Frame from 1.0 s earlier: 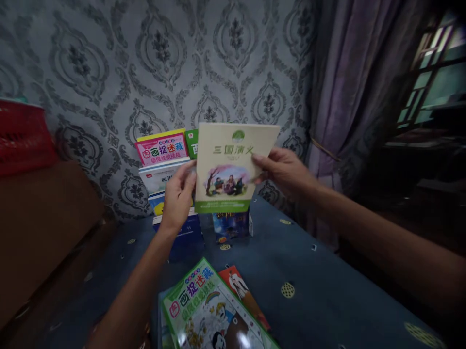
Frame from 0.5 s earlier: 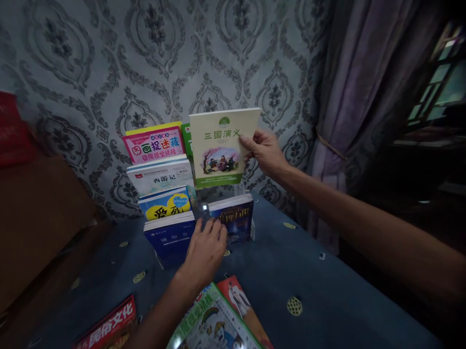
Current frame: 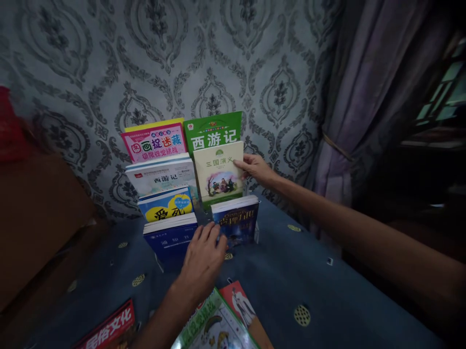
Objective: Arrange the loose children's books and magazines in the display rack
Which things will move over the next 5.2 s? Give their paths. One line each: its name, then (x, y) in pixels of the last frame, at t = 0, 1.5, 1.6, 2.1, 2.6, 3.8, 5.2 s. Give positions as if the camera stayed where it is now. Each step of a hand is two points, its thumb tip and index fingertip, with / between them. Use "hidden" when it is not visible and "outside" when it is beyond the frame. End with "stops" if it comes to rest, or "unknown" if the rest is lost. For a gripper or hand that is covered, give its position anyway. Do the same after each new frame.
green hidden-picture puzzle book: (217, 335) outside outside outside outside (225, 174) (222, 180)
left hand: (222, 245)/(224, 240) (167, 317)/(165, 307) (169, 328)/(165, 321) (168, 297)/(158, 293) outside/(219, 322) (199, 178)/(198, 176) (210, 152)/(197, 161)
right hand: (232, 163)/(231, 163) (233, 310)/(228, 300) (223, 347)/(215, 317) (210, 317)/(209, 296) (227, 290)/(228, 292) (249, 165)/(243, 161) (245, 161)/(252, 156)

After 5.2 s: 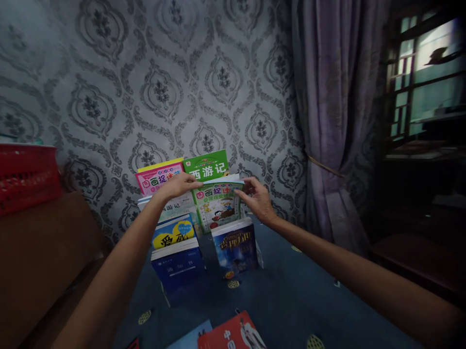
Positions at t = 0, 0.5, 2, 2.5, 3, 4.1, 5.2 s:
cream Three Kingdoms book (三国演义): hidden hidden hidden (217, 205) (220, 203) (220, 183) (214, 181)
green hidden-picture puzzle book: (218, 206) (220, 206) (222, 193) (239, 138) (234, 122) (213, 150) (220, 217)
left hand: (204, 184)/(195, 191) (201, 166)/(199, 170) (196, 190)/(197, 193) (205, 198)/(204, 196) (204, 199)/(207, 197) (206, 171)/(205, 173) (194, 165)/(192, 167)
right hand: (233, 189)/(239, 185) (234, 197)/(235, 196) (238, 182)/(238, 184) (261, 131)/(259, 136) (254, 125)/(252, 131) (233, 165)/(235, 165) (227, 191)/(229, 188)

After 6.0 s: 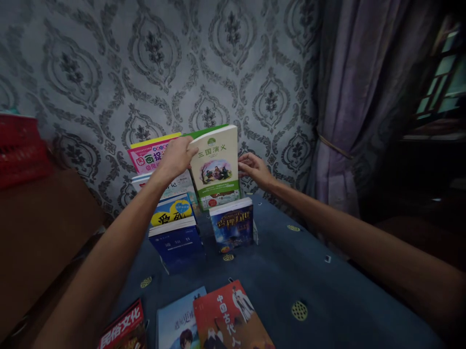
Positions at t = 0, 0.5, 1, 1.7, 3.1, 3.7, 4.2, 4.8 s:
cream Three Kingdoms book (三国演义): (216, 166) (221, 179) stops
orange ancient Chinese figures storybook: (229, 322) (229, 322) (229, 322) (229, 322) (229, 322) (229, 322) outside outside
left hand: (196, 150)/(196, 152) (207, 164)/(207, 166) (206, 168)/(202, 165) (201, 167)/(200, 161) (142, 195)/(144, 182) (118, 332)/(111, 318) outside/(180, 321) (213, 341)/(214, 311)
right hand: (236, 164)/(239, 162) (232, 162)/(230, 162) (239, 157)/(233, 160) (231, 172)/(232, 173) unknown

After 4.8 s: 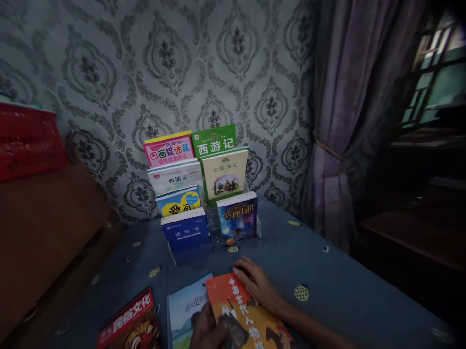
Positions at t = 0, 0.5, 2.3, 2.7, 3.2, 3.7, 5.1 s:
orange ancient Chinese figures storybook: (244, 318) (251, 317) hidden (211, 187) (218, 192) (224, 191) (231, 193)
left hand: (226, 315)/(223, 295) (217, 293)/(212, 270) (228, 221)/(222, 212) (231, 224)/(222, 213) (230, 225)/(220, 212) (227, 225)/(219, 212) (208, 286)/(214, 278)

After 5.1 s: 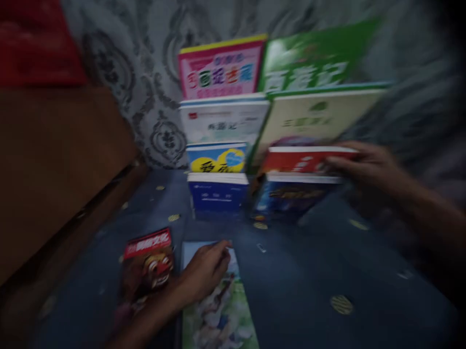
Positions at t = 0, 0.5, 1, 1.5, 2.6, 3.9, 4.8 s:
light blue book with guitar-playing boy: (216, 302) (216, 302) (216, 302) (211, 300) (242, 293) (330, 118) (306, 140)
left hand: (229, 258)/(237, 250) (143, 271)/(132, 255) (140, 277)/(132, 261) (142, 266)/(135, 244) (226, 282)/(223, 257) (282, 180)/(279, 150) (268, 137)/(269, 146)

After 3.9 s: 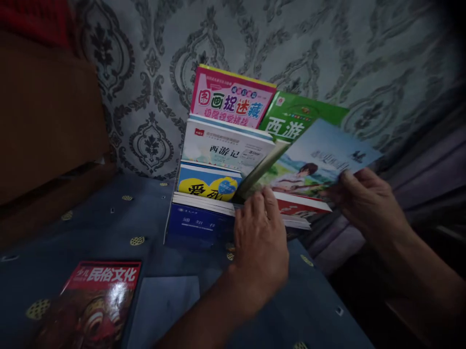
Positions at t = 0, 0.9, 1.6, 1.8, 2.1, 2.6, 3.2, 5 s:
orange ancient Chinese figures storybook: (297, 207) (297, 207) (288, 204) (288, 205) (285, 200) (293, 201) stops
light blue book with guitar-playing boy: (309, 170) (296, 185) (293, 188) (292, 188) (290, 185) (300, 187) (298, 187) (295, 187)
left hand: (271, 219)/(271, 188) (263, 173)/(263, 182) unknown
right hand: (333, 171)/(335, 173) (305, 208)/(304, 205) (333, 188)/(304, 189) (315, 191)/(308, 194) (304, 184)/(296, 191) (319, 192)/(295, 191) (321, 192)/(305, 196) (320, 184)/(295, 191)

